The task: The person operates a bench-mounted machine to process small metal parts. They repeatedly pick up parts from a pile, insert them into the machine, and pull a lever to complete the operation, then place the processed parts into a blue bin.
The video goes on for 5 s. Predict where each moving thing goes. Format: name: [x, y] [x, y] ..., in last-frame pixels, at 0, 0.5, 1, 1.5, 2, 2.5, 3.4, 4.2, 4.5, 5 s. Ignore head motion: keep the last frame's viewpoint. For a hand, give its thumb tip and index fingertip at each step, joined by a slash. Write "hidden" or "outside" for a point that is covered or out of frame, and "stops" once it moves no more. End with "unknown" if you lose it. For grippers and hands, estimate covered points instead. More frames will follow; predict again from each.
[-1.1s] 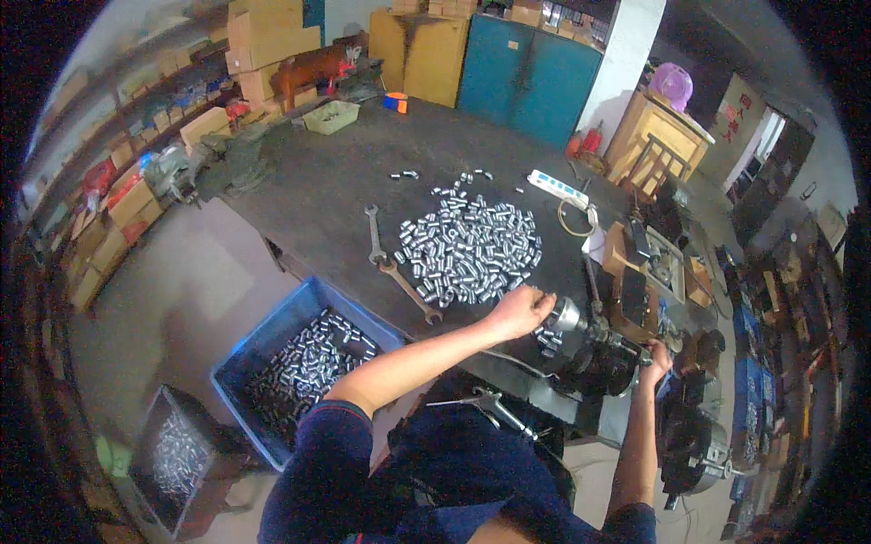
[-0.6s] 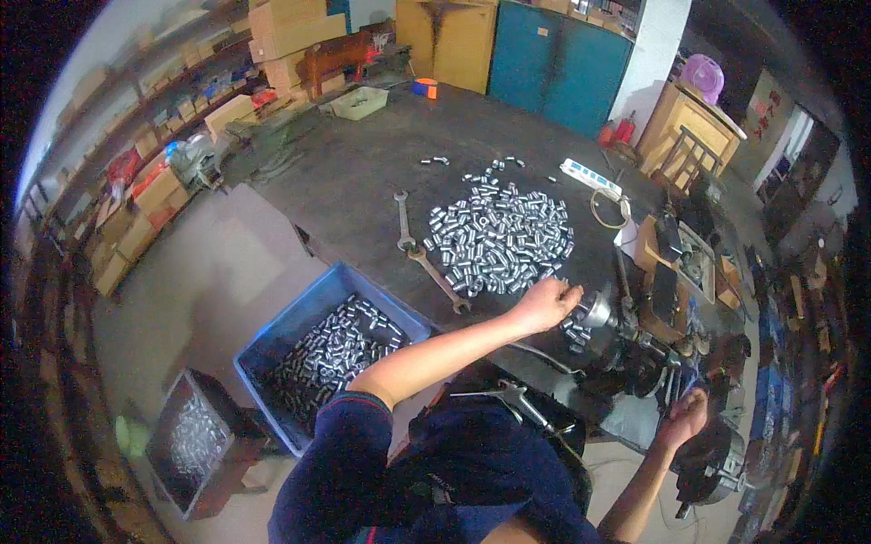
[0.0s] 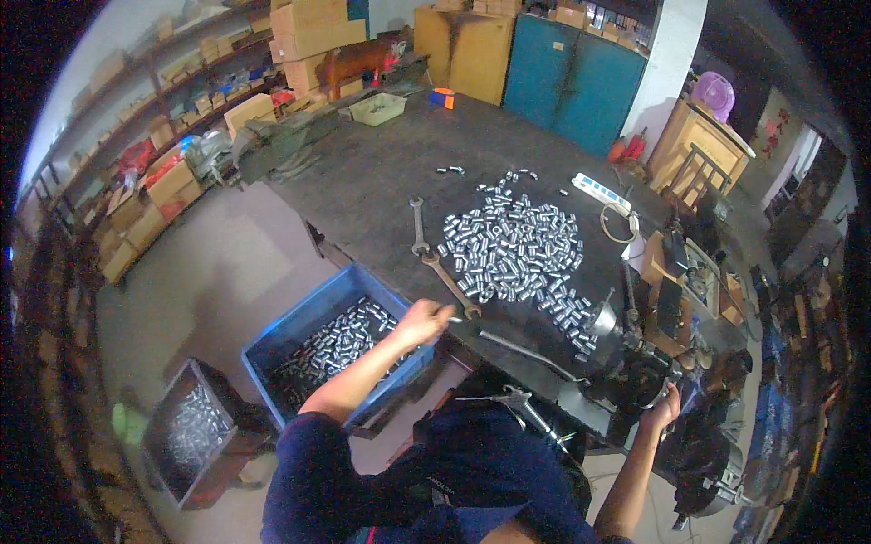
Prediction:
machine crank handle: [661, 393] [659, 397] [655, 400] [648, 402] [649, 401] [653, 412] [650, 405] [683, 388] [654, 413] [684, 381]
small silver metal fitting: hidden hidden [478, 306] [548, 301] [583, 303] [584, 308] [578, 303] stops
left hand: [453, 309]/[443, 327] [343, 350]/[336, 349] [480, 312]/[479, 305] [538, 310]/[533, 309] [579, 304]/[581, 301] [579, 313]/[585, 306] [581, 300]/[562, 321] stops
right hand: [672, 386]/[668, 381] [668, 394]/[663, 389] [671, 399]/[666, 391] [667, 402]/[662, 394] [666, 400]/[661, 393] [667, 413]/[664, 407] [669, 400]/[662, 399] [711, 376]/[705, 369] [680, 410]/[672, 407] [713, 362]/[708, 354]

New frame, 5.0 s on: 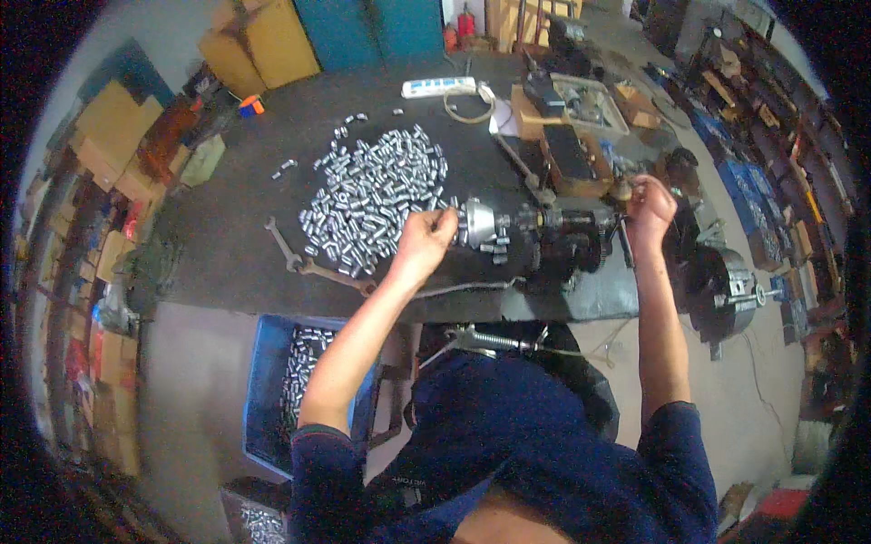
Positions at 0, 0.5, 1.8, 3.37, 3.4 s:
machine crank handle: [627, 218] [615, 218] [617, 245] stops
small silver metal fitting: [453, 218] [371, 270] hidden hidden hidden
small silver metal fitting: hidden hidden [479, 249] [413, 218] [413, 217]
left hand: [452, 212]/[448, 242] [361, 261]/[365, 285] [471, 259]/[465, 258] [425, 224]/[427, 219] [424, 222]/[427, 217]
right hand: [647, 181]/[636, 177] [621, 197]/[614, 199] [625, 237]/[617, 238] stops

